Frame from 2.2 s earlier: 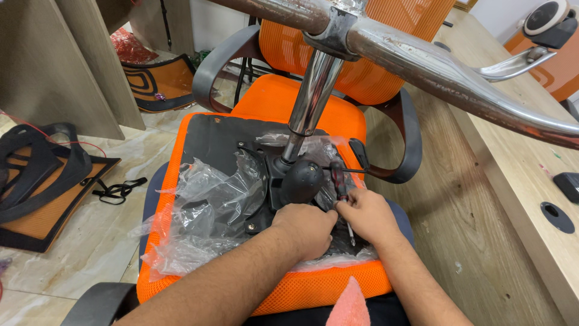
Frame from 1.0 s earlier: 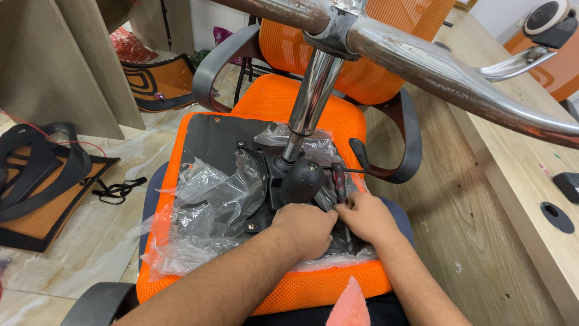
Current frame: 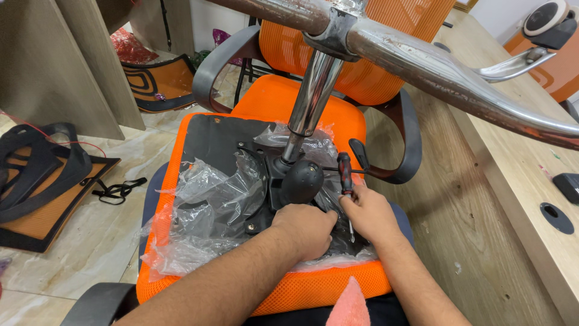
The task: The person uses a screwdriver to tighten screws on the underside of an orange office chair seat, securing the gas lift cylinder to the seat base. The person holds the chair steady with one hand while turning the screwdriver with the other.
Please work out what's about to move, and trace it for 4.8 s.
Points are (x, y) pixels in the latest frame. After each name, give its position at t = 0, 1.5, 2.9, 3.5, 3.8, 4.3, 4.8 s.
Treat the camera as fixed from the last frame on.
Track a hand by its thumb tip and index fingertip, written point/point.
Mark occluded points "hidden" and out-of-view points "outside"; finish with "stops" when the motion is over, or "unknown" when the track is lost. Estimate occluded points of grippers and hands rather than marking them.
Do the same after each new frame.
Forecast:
red and black screwdriver: (346, 186) (336, 200) (335, 196) (348, 180) (383, 176) (375, 171) (364, 174)
right hand: (342, 199)/(353, 202) (338, 216)/(352, 215) (337, 215)/(349, 216) (349, 195)/(351, 185) (372, 186)/(371, 174) (363, 183)/(364, 172) (367, 185)/(355, 171)

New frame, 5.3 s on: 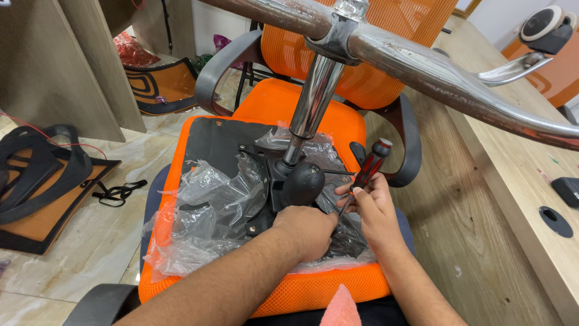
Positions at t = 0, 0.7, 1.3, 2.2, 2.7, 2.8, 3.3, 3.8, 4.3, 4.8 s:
red and black screwdriver: (363, 179) (368, 182) (368, 180) (363, 181) (370, 186) (370, 185) (368, 189) (358, 183) (368, 183) (373, 188)
right hand: (359, 189)/(356, 177) (359, 190)/(366, 173) (359, 187)/(368, 175) (349, 188)/(348, 180) (351, 186)/(355, 185) (354, 185)/(357, 184) (347, 189)/(353, 190) (351, 196)/(350, 183) (363, 191)/(355, 181) (356, 187)/(358, 188)

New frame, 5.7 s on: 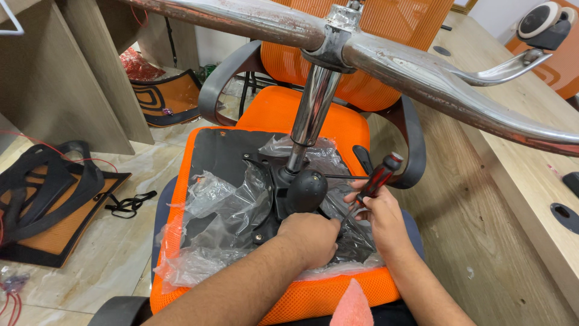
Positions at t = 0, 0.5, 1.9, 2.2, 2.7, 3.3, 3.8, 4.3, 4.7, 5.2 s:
right hand: (368, 198)/(358, 186) (357, 193)/(359, 191) (362, 190)/(362, 194) (363, 197)/(354, 185) (367, 193)/(361, 188) (359, 189)/(362, 191) (346, 202)/(356, 192) (359, 197)/(351, 188) (359, 190)/(362, 194) (348, 200)/(357, 193)

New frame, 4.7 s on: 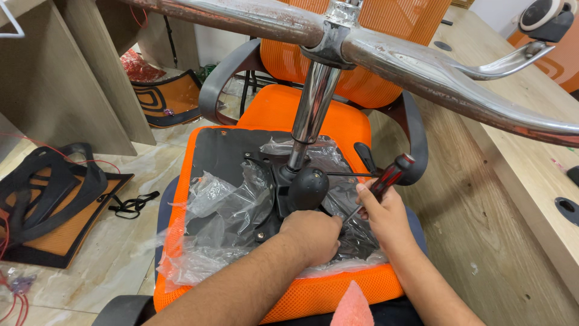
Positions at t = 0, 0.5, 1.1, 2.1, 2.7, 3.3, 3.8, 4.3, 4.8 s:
red and black screwdriver: (377, 187) (369, 191) (367, 187) (366, 184) (375, 187) (379, 188) (371, 188) (364, 185) (365, 183)
right hand: (360, 187)/(364, 191) (349, 197)/(359, 191) (350, 193)/(356, 187) (364, 192)/(355, 184) (369, 191)/(361, 184) (366, 188)/(362, 188) (355, 191)/(358, 191) (356, 196)/(355, 186) (365, 196)/(355, 184)

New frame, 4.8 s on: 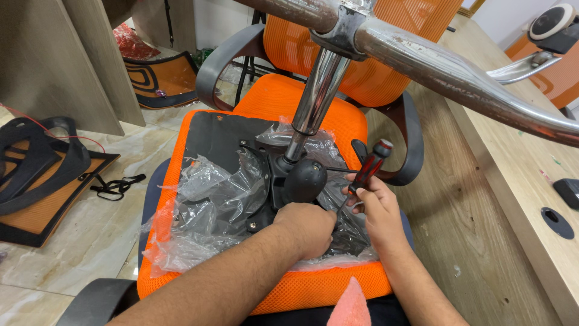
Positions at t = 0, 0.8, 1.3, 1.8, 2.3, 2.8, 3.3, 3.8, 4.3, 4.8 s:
red and black screwdriver: (361, 179) (358, 182) (375, 189) (364, 184) (359, 180) (372, 182) (373, 189) (358, 182) (364, 181) (364, 179)
right hand: (361, 192)/(351, 180) (349, 197)/(348, 185) (358, 185)/(359, 187) (344, 193)/(351, 185) (353, 190)/(349, 182) (365, 184)/(357, 179) (352, 188)/(357, 190) (347, 196)/(347, 185) (369, 188)/(351, 179) (356, 186)/(351, 180)

